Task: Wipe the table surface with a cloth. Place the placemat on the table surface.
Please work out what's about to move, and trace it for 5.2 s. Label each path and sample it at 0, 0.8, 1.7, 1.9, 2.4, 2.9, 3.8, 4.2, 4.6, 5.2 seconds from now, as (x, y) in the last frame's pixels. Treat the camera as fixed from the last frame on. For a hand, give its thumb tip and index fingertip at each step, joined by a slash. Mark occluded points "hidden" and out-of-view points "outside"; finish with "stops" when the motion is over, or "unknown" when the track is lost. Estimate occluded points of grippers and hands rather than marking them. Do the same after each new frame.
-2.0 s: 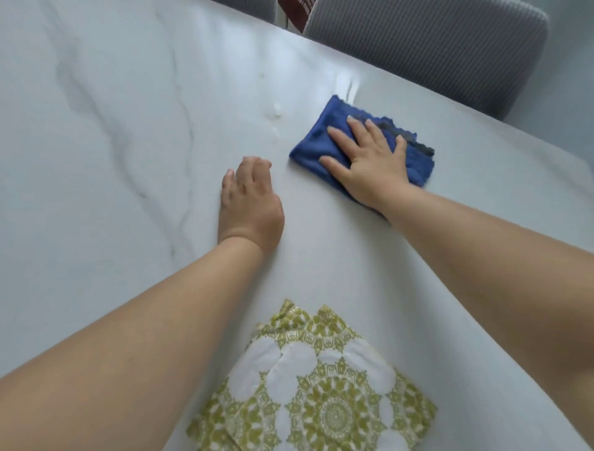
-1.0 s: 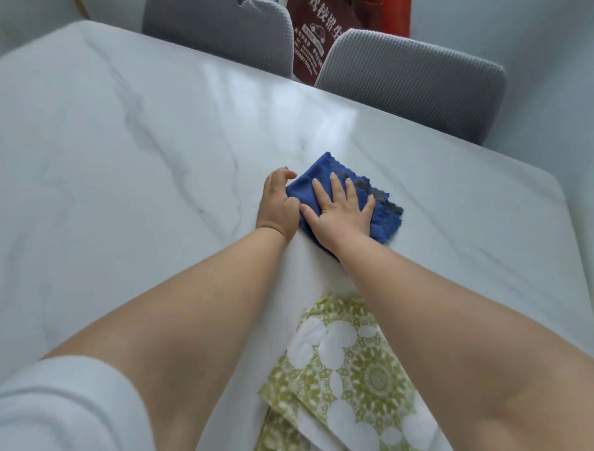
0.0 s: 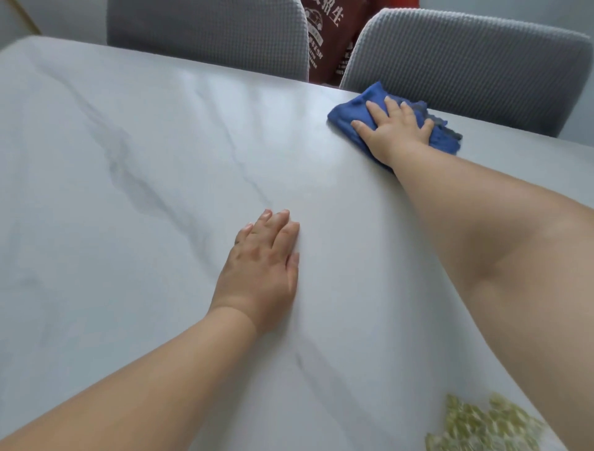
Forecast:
blue cleaning cloth: (392, 126) (346, 162) (306, 209) (294, 251) (228, 442) outside outside outside outside outside
left hand: (294, 252)/(294, 217) (281, 258)/(286, 224) (250, 241)/(239, 197) (203, 269)/(209, 240) outside outside unknown
right hand: (357, 124)/(372, 105) (307, 169)/(311, 142) (249, 232)/(253, 195) (226, 285)/(237, 237) outside outside unknown

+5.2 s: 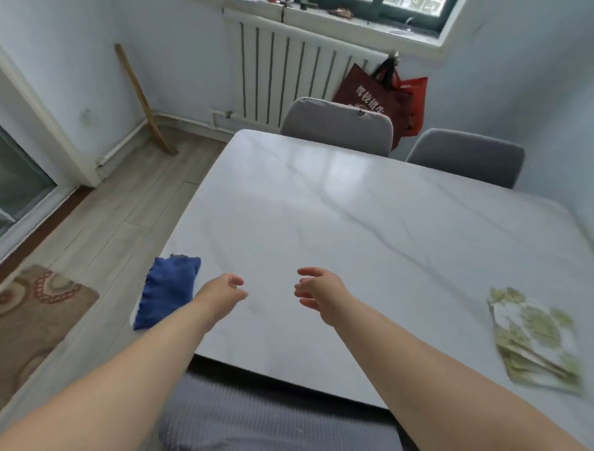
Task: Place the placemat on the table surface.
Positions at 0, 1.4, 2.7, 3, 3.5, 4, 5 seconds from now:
green and white patterned placemat: (536, 330) (526, 328) (418, 311) (336, 286) (315, 305) (308, 313) (310, 311)
left hand: (245, 291)/(243, 283) (531, 353)/(524, 343) (418, 308)/(411, 294) (327, 279)/(318, 261) (287, 311)/(283, 304) (279, 325)/(273, 318) (467, 343)/(464, 336)
right hand: (299, 287)/(297, 273) (574, 362)/(573, 367) (469, 321)/(477, 318) (377, 293)/(384, 292) (339, 338)/(341, 327) (337, 341)/(339, 333) (542, 377)/(542, 373)

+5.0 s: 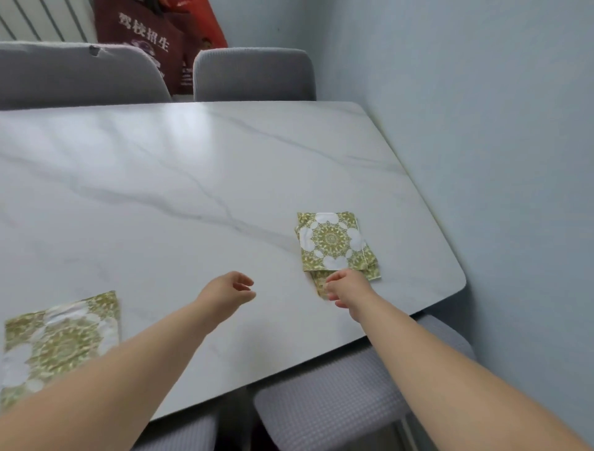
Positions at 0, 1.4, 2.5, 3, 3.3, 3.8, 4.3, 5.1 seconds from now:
green and white patterned placemat: (331, 240) (261, 230) (5, 234) (53, 128) (63, 106) (80, 133) (82, 143) (79, 142)
left hand: (251, 294)/(252, 285) (229, 233)/(238, 224) outside outside (19, 115)/(9, 111) (40, 149)/(42, 153) (43, 159)/(43, 168) (46, 213)/(41, 226)
right hand: (329, 288)/(327, 285) (284, 243)/(286, 243) (39, 227)/(41, 226) (75, 123)/(76, 121) (89, 112)/(94, 109) (109, 141)/(117, 138) (111, 149)/(120, 141) (164, 208)/(173, 208)

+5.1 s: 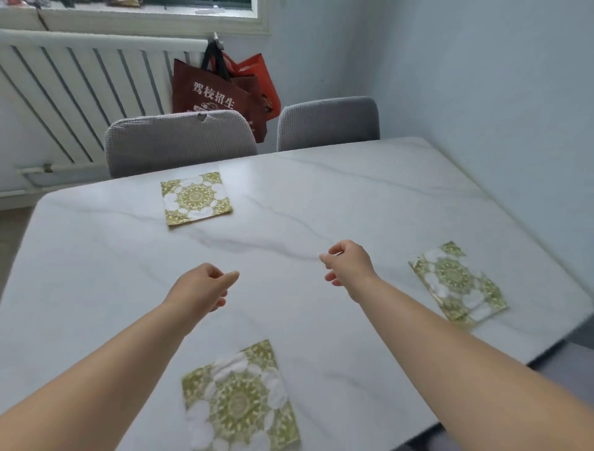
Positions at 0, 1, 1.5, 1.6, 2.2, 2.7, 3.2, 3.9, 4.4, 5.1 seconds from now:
green and white patterned placemat: (455, 277) (455, 277) (457, 279) (456, 278) (476, 247) (403, 161) (359, 153) (360, 167) stops
left hand: (236, 270)/(227, 282) (492, 332)/(478, 330) (488, 323)/(486, 319) (494, 320)/(488, 321) (469, 265)/(469, 266) (398, 149)/(403, 147) (353, 158)/(349, 153) (352, 181)/(346, 178) (347, 178)/(341, 182) (405, 223)/(397, 229)
right hand: (325, 256)/(329, 254) (553, 304)/(557, 303) (499, 290)/(504, 293) (502, 287)/(500, 288) (519, 229)/(522, 225) (435, 140)/(434, 141) (386, 158)/(391, 158) (390, 179)/(389, 180) (387, 177)/(392, 181) (441, 208)/(448, 210)

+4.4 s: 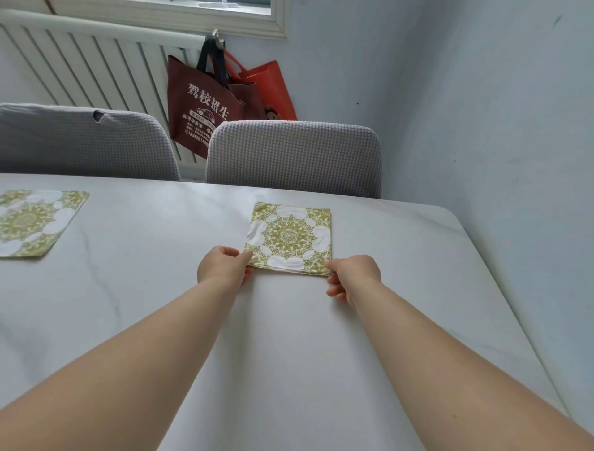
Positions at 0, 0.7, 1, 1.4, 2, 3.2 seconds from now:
left hand: (248, 249)/(240, 253) (239, 408)/(228, 411) outside outside outside outside
right hand: (326, 267)/(330, 277) (364, 395)/(381, 406) outside outside outside outside

